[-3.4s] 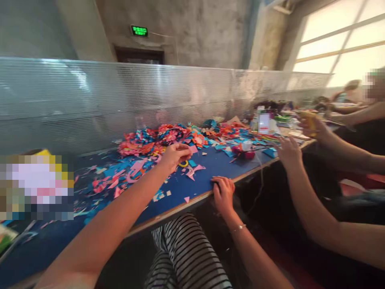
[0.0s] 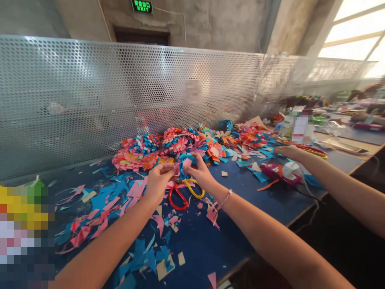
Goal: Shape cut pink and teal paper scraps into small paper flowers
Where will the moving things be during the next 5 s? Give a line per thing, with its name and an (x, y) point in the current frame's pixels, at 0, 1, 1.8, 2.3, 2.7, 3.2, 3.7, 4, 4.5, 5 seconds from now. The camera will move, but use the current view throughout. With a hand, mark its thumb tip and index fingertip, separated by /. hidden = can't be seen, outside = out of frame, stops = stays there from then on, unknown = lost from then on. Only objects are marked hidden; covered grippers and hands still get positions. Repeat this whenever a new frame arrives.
teal paper flower with pink center: (186, 165) (188, 161) (181, 164) (177, 165) (177, 165) (177, 165) (171, 163) (154, 175) (147, 197) (152, 197)
left hand: (180, 168)/(174, 166) (181, 168)/(177, 164) (176, 167)/(167, 161) (175, 165)/(167, 161) (175, 165)/(168, 160) (175, 165)/(168, 158) (168, 170)/(162, 164) (148, 188)/(143, 181) (134, 205)/(131, 200) (112, 205)/(108, 199)
right hand: (182, 166)/(188, 157) (184, 164)/(192, 152) (183, 168)/(186, 156) (181, 170)/(181, 158) (182, 169)/(181, 158) (182, 170)/(179, 160) (176, 166)/(175, 158) (159, 176)/(157, 170) (153, 201)/(156, 190) (156, 201)/(156, 189)

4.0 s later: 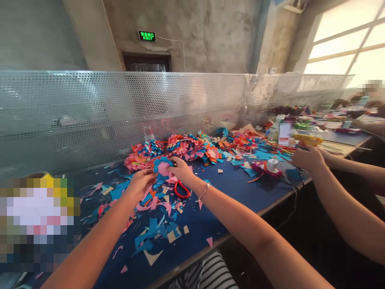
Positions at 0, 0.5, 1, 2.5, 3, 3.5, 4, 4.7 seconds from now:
teal paper flower with pink center: (163, 168) (156, 185) (159, 189) (170, 212) stops
left hand: (159, 175)/(155, 171) (150, 187)/(146, 186) (129, 194)/(125, 190) (155, 208)/(161, 202) (155, 205)/(159, 201) (151, 199)/(154, 198) (148, 196)/(148, 196) (157, 201)/(156, 200)
right hand: (167, 169)/(165, 164) (162, 187)/(164, 180) (165, 189)/(164, 181) (174, 181)/(171, 180) (173, 183)/(170, 184) (179, 178)/(177, 178) (175, 183)/(172, 184) (161, 196)/(160, 198)

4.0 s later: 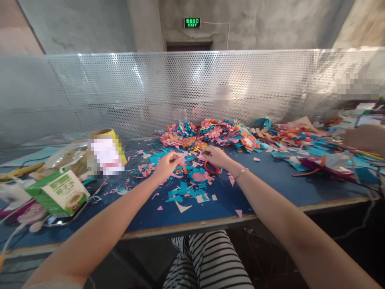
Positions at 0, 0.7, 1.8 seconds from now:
left hand: (180, 159)/(180, 159) (188, 163)/(188, 163) (182, 160)/(179, 161)
right hand: (204, 155)/(201, 157) (192, 161)/(191, 163) (206, 154)/(202, 154)

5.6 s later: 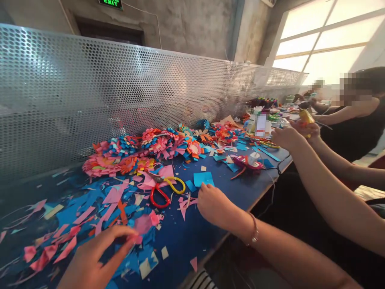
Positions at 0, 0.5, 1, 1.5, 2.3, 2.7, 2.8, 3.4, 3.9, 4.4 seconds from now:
small pink paper cutout: (136, 238) (205, 174) (208, 179) (209, 179) (210, 180) (210, 177) (210, 176) (206, 172) hidden hidden
left hand: (141, 232)/(142, 235) (205, 176)/(208, 178) (209, 178)/(212, 180) (209, 180)/(213, 180) (209, 180)/(212, 183) (210, 178)/(212, 179) (210, 178)/(212, 179) (208, 174)/(209, 173) (208, 180)/(212, 182) (207, 181)/(211, 184)
right hand: (203, 202)/(204, 205) (226, 200)/(219, 203) (224, 198)/(218, 198) stops

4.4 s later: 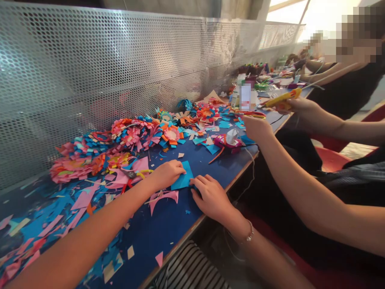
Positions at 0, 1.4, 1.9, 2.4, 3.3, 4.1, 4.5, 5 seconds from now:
teal paper flower with pink center: hidden (111, 233) (111, 233) (109, 239) (93, 238) (87, 240) (62, 283) outside
small pink paper cutout: hidden (165, 156) (67, 215) (70, 251) (60, 265) (63, 263) (47, 287) outside
left hand: (180, 173)/(186, 175) (166, 158)/(165, 155) (64, 218)/(64, 213) (65, 257)/(66, 256) (64, 262)/(68, 257) (56, 267)/(67, 247) outside outside
right hand: (193, 188)/(190, 187) (194, 190)/(190, 190) (187, 187)/(187, 190) (107, 233)/(117, 224) (91, 230)/(93, 225) (77, 254)/(90, 224) (68, 273)/(54, 286) outside

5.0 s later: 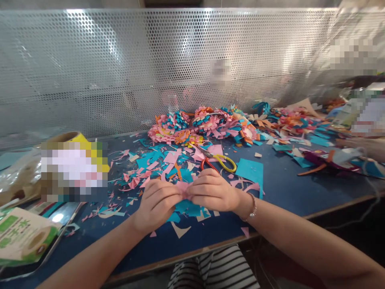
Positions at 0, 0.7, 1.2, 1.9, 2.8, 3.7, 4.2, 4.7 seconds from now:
teal paper flower with pink center: (185, 193) (183, 192) (182, 193) (181, 191) (181, 192) (185, 188) (178, 183) (172, 179)
small pink paper cutout: (183, 189) (182, 189) (182, 189) (180, 188) (180, 188) (185, 185) (178, 182) (173, 179)
left hand: (175, 195)/(185, 198) (173, 195)/(186, 197) (175, 197)/(185, 200) (170, 193)/(181, 195) (171, 190)/(181, 193) (171, 186)/(178, 189) unknown
right hand: (195, 200)/(190, 203) (194, 200)/(189, 202) (191, 202)/(188, 204) (192, 198)/(185, 197) (194, 191)/(184, 196) (219, 197)/(210, 174) (280, 179)/(278, 171) (270, 226)/(263, 195)

